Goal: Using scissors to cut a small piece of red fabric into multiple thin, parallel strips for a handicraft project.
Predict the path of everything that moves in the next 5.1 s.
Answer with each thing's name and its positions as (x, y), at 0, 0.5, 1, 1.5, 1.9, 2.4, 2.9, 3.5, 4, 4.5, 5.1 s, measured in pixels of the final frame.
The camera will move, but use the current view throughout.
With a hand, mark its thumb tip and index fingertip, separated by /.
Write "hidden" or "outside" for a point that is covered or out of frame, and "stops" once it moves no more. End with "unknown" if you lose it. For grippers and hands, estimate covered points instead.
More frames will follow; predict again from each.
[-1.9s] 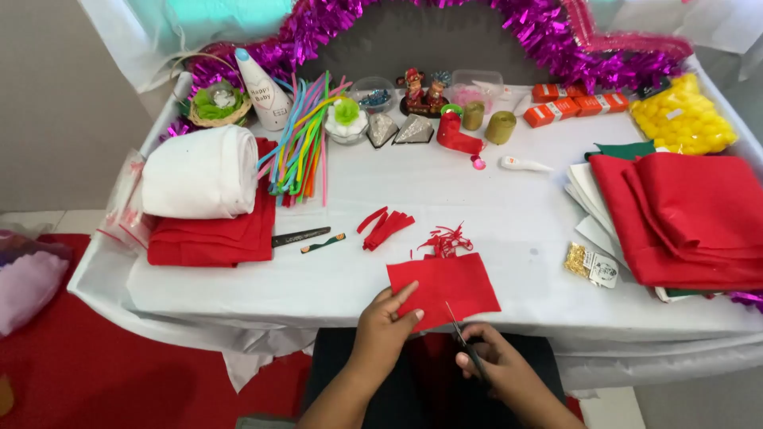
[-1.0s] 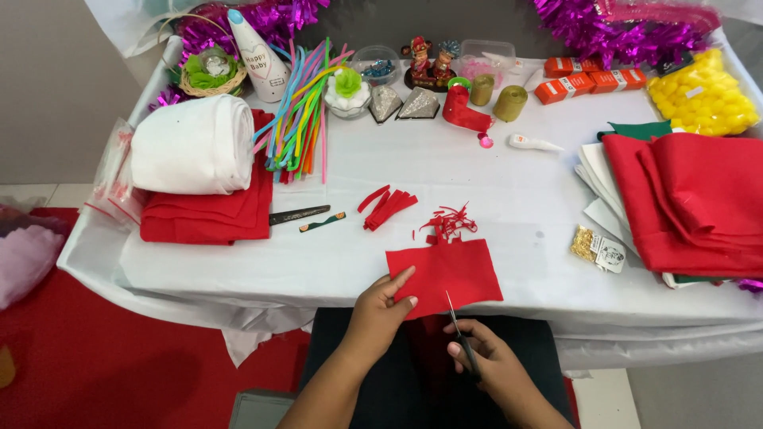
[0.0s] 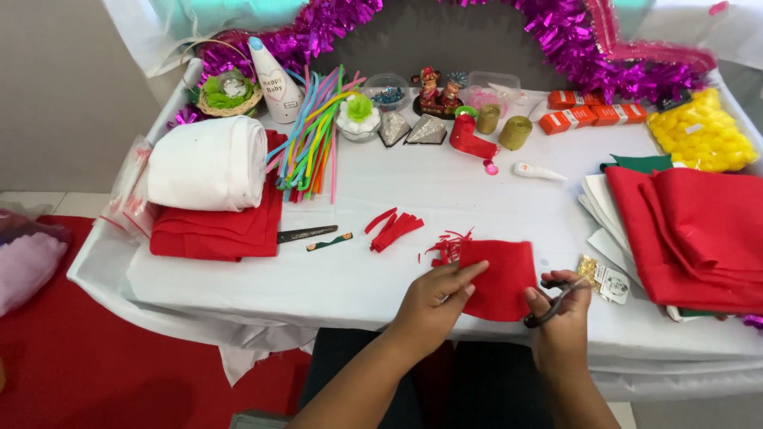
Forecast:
black-handled scissors: (556, 302) (539, 284) stops
red felt piece: (496, 280) (482, 273) stops
thin red felt strip: hidden hidden (388, 224) (466, 298) (460, 300) (462, 301) (457, 304) stops
left hand: (470, 287)/(486, 261) (389, 247)/(387, 234) (374, 227)/(379, 226) (444, 304)/(449, 297) (425, 303)/(427, 294) (435, 302)/(437, 301) (427, 295)/(426, 300) (434, 299)/(429, 304) (428, 299)/(422, 307) (425, 298)/(424, 300) (429, 272)/(423, 272)
right hand: (531, 290)/(557, 279) (511, 285)/(538, 273) (510, 287)/(534, 276) stops

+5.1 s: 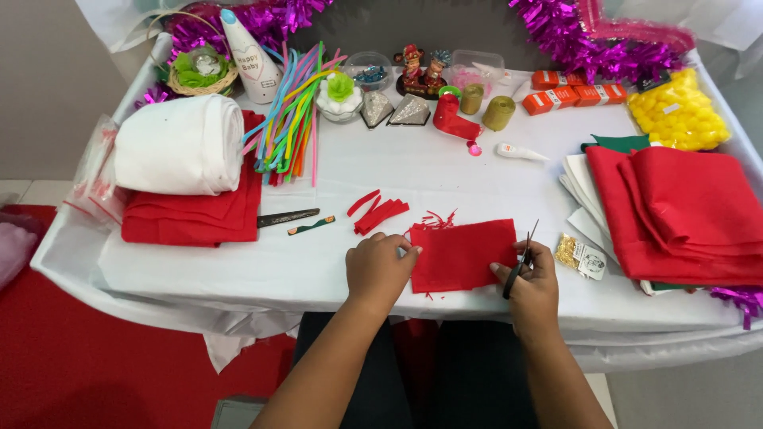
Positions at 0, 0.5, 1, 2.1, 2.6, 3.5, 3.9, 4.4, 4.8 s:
black-handled scissors: (521, 260) (541, 244) (521, 248) (457, 299) (454, 298) (456, 297) (456, 300) (459, 307) (506, 262)
red felt piece: (463, 254) (470, 234) (426, 210) (416, 230) (421, 233) (432, 238) (426, 239) (406, 234) (434, 236)
thin red felt strip: (440, 285) (442, 266) hidden hidden hidden hidden hidden hidden hidden
left hand: (414, 250)/(409, 251) (413, 219)/(414, 220) (426, 242)/(422, 212) (435, 257)/(428, 227) (434, 257)/(418, 220) (439, 264)/(423, 226) (436, 265)/(425, 226) (424, 257)/(416, 224) (441, 261)/(441, 225)
right hand: (492, 269)/(514, 250) (506, 243)/(538, 229) (485, 251)/(509, 232) (436, 311)/(437, 305) (432, 313)/(437, 305) (432, 306)/(440, 303) (432, 310)/(437, 302) (441, 330)/(438, 315) (481, 266)/(491, 253)

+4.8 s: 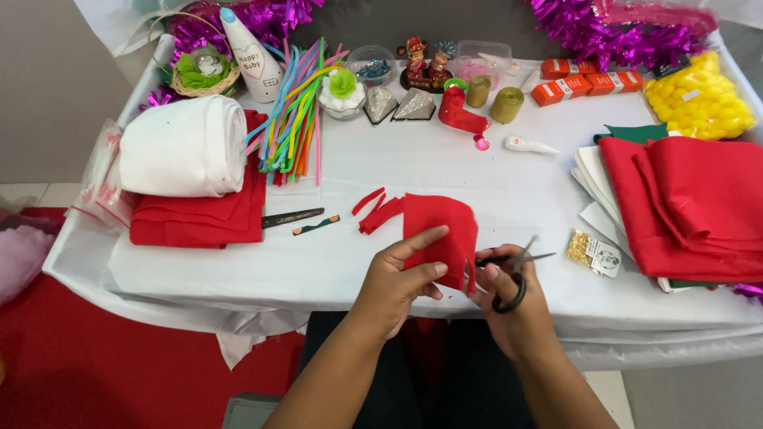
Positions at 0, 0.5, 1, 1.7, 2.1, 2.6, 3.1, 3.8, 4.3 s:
black-handled scissors: (515, 265) (531, 235) (545, 234) (523, 233) (543, 254) (530, 281) (497, 266) (449, 282) (454, 277)
red felt piece: (440, 240) (461, 221) (468, 226) (454, 240) (452, 229) (441, 228) (439, 231) (426, 228) (431, 233)
left hand: (448, 266)/(446, 228) (406, 254)/(412, 224) (410, 246)/(406, 219) (439, 251)/(437, 221) (430, 236)/(436, 215) (420, 234)/(431, 216) (432, 243)/(432, 219) (428, 237)/(421, 209) (441, 246)/(433, 215)
right hand: (489, 270)/(500, 256) (485, 234)/(523, 225) (489, 240)/(529, 227) (477, 243)/(509, 221) (513, 259)/(530, 222) (499, 301)/(505, 252) (497, 287)/(503, 254) (446, 290)/(444, 276) (452, 285)/(450, 268)

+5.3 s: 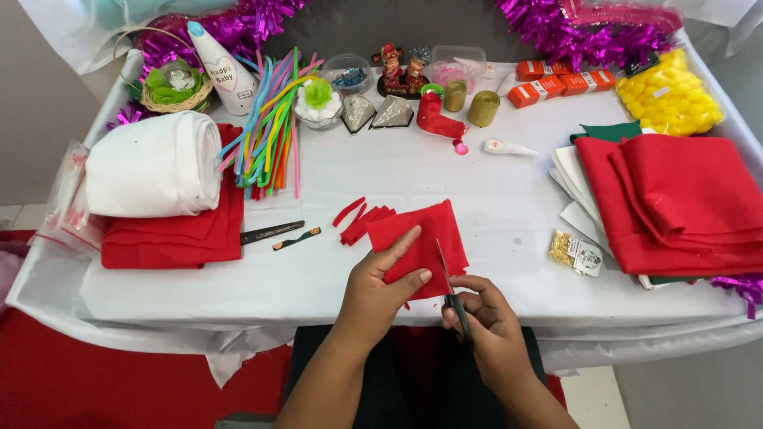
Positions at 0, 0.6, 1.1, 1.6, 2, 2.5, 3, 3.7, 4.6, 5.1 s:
black-handled scissors: (452, 296) (452, 296) (456, 283) (455, 276) (451, 273) (456, 266) (513, 253) (484, 249) (359, 190) (473, 247)
red felt piece: (417, 248) (414, 253) (416, 254) (419, 256) (415, 255) (419, 259) (402, 255) (359, 251) (346, 265) (419, 285)
thin red felt strip: (451, 271) (451, 271) (451, 271) (451, 271) (451, 271) (451, 271) (451, 271) (456, 267) (360, 219) (360, 219)
left hand: (428, 271)/(419, 227) (429, 273)/(421, 228) (435, 277)/(428, 229) (439, 279)/(433, 232) (434, 276)/(429, 232) (436, 280)/(432, 234) (395, 261)/(387, 220) (357, 254)/(351, 223) (350, 268)/(343, 248) (416, 284)/(383, 222)
right hand: (448, 310)/(447, 282) (447, 310)/(449, 285) (452, 298)/(452, 276) (449, 287)/(452, 268) (447, 288)/(448, 268) (451, 277)/(452, 260) (481, 266)/(511, 237) (465, 273)/(480, 238) (367, 205)/(350, 178) (443, 267)/(466, 232)

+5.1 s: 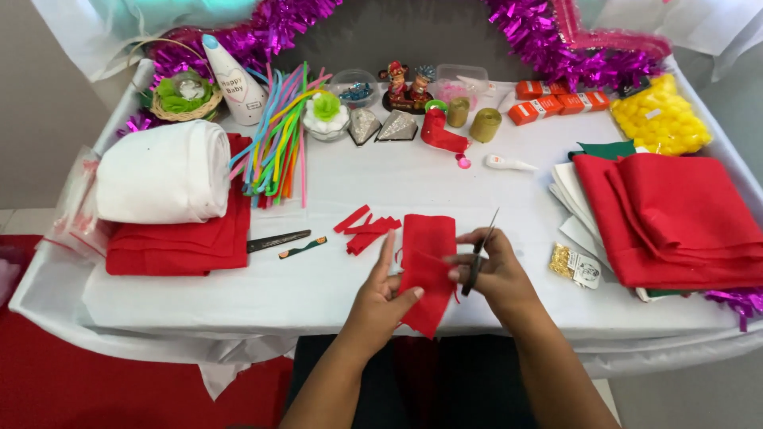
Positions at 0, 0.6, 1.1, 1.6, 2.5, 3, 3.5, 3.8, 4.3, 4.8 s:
black-handled scissors: (477, 257) (515, 285) (509, 296) (550, 289) (509, 302) (500, 252) (504, 258) (476, 309) (459, 321) (463, 324)
red felt piece: (426, 293) (451, 279) (451, 288) (499, 273) (433, 286) (433, 292) (407, 281) (398, 277) (410, 271) (411, 271)
left hand: (422, 293)/(391, 232) (428, 285)/(409, 245) (432, 279)/(434, 250) (419, 278)/(430, 256) (430, 283)/(435, 266) (428, 291)/(429, 269) (406, 275)/(411, 259) (395, 275)/(396, 257) (417, 277)/(409, 260) (417, 277)/(411, 260)
right hand: (448, 277)/(470, 243) (484, 291)/(510, 272) (479, 305)/(505, 288) (518, 296)/(550, 273) (486, 319)/(508, 281) (470, 257)/(507, 239) (478, 264)/(505, 240) (463, 321)/(472, 296) (446, 340)/(452, 314) (451, 343)/(454, 322)

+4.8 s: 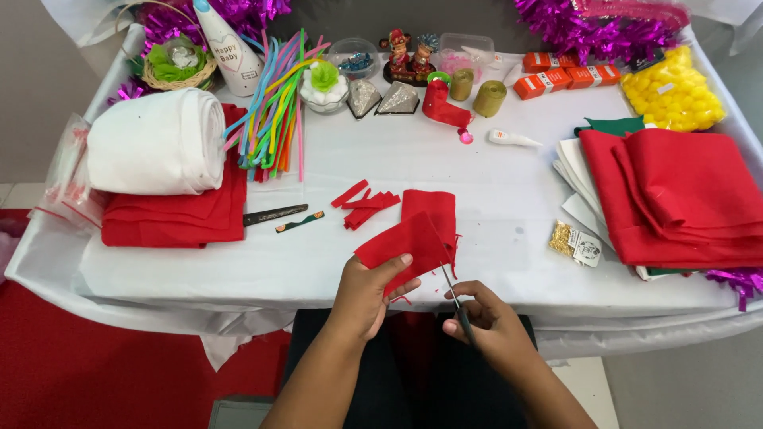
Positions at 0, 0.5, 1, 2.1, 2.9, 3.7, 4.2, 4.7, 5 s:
black-handled scissors: (457, 304) (454, 299) (453, 299) (451, 299) (450, 296) (452, 293) (451, 289) (454, 287) (450, 283)
red felt piece: (404, 249) (406, 253) (407, 252) (407, 252) (409, 255) (411, 257) stops
left hand: (410, 256)/(405, 238) (414, 259)/(407, 238) (415, 259)/(407, 240) (415, 258)/(405, 238) (417, 261)/(409, 241) (422, 262)/(414, 243) (423, 263)/(415, 245) (428, 270)/(427, 253) (424, 266)/(424, 250)
right hand: (444, 322)/(448, 302) (441, 316)/(444, 296) (441, 316)/(443, 295) (437, 316)/(439, 295) (435, 312)/(448, 293) (434, 308)/(448, 294) (431, 305)/(449, 289) (432, 299)/(448, 284) (427, 295)/(448, 282)

